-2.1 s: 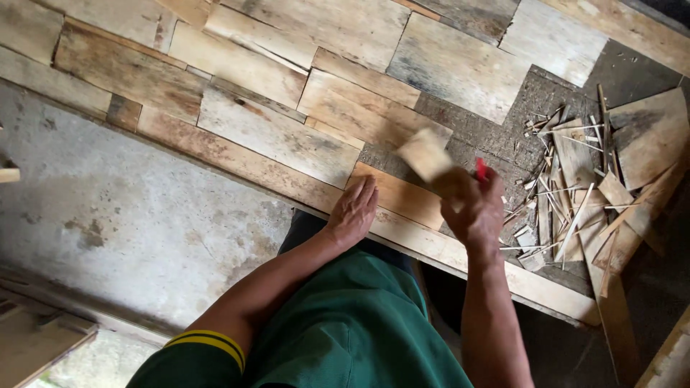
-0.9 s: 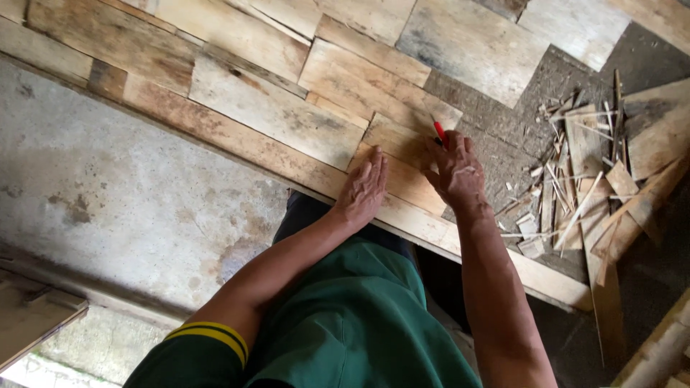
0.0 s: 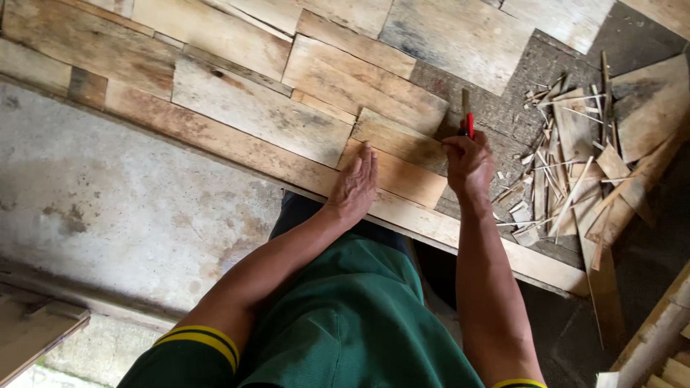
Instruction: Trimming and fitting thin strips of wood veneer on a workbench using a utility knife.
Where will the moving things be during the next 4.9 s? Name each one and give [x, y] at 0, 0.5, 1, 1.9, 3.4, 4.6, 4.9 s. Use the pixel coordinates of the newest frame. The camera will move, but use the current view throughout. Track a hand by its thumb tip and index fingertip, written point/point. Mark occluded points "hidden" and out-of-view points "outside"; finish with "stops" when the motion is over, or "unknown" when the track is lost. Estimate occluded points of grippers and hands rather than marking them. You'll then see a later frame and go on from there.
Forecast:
red utility knife: [469, 123] [470, 123] [470, 122] [397, 135] [378, 132] [476, 131] [525, 150]
rectangular wood veneer piece: [399, 141] [400, 142] [399, 141] [387, 139] [377, 143] [454, 142] [487, 166]
left hand: [368, 179]/[371, 151] [370, 179]/[372, 150] [371, 181]/[372, 150] [379, 183]/[377, 150] [367, 176]/[373, 143] [440, 141]/[437, 133] [483, 152]/[481, 135]
right hand: [447, 148]/[446, 142] [446, 146]/[448, 145] [446, 146]/[447, 142] [411, 145]/[394, 124] [410, 149]/[379, 127] [475, 164]/[481, 129] [517, 177]/[536, 147]

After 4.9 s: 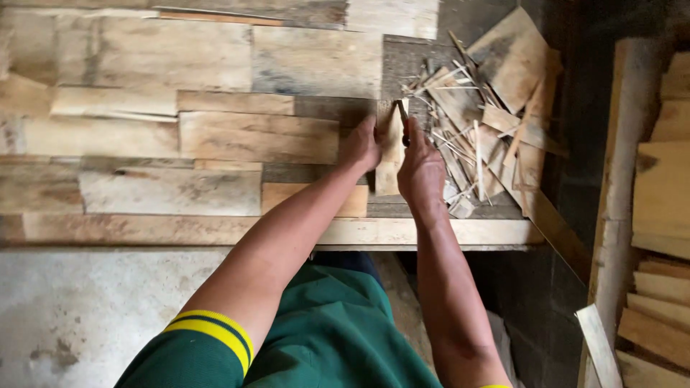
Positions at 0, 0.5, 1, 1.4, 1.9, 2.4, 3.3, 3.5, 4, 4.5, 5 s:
red utility knife: [405, 124] [409, 123] [407, 127] [405, 130] [406, 135] [405, 141] [409, 155] [410, 159] [407, 171] [408, 179] [410, 189]
rectangular wood veneer piece: [389, 149] [397, 144] stops
left hand: [386, 137]/[379, 122] [379, 149]/[384, 145] [390, 193]/[398, 147] [388, 186]/[398, 144] [388, 190]/[397, 148] [387, 186]/[399, 149] [386, 186]/[396, 148] [378, 172]/[397, 148] [374, 170]/[396, 148] [380, 184]/[396, 150] [393, 190]/[396, 148]
right hand: [411, 150]/[412, 118] [405, 142]/[418, 118] [407, 147]/[414, 120] [407, 144]/[412, 123] [401, 157]/[411, 131] [412, 167]/[412, 137] [410, 185]/[416, 150] [412, 188]/[416, 155] [414, 204]/[412, 166] [414, 212]/[415, 176] [411, 227]/[416, 188]

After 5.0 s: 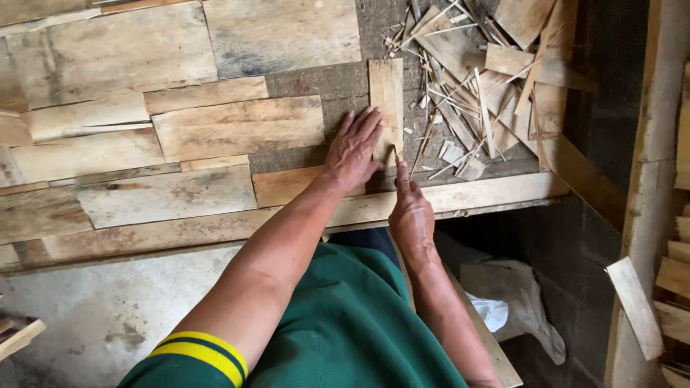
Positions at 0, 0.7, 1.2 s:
red utility knife: [399, 165] [433, 187] [438, 131]
narrow wood veneer strip: hidden [399, 116] [422, 101]
right hand: [404, 205]/[405, 163] [432, 215]/[440, 183] [436, 166]/[441, 128]

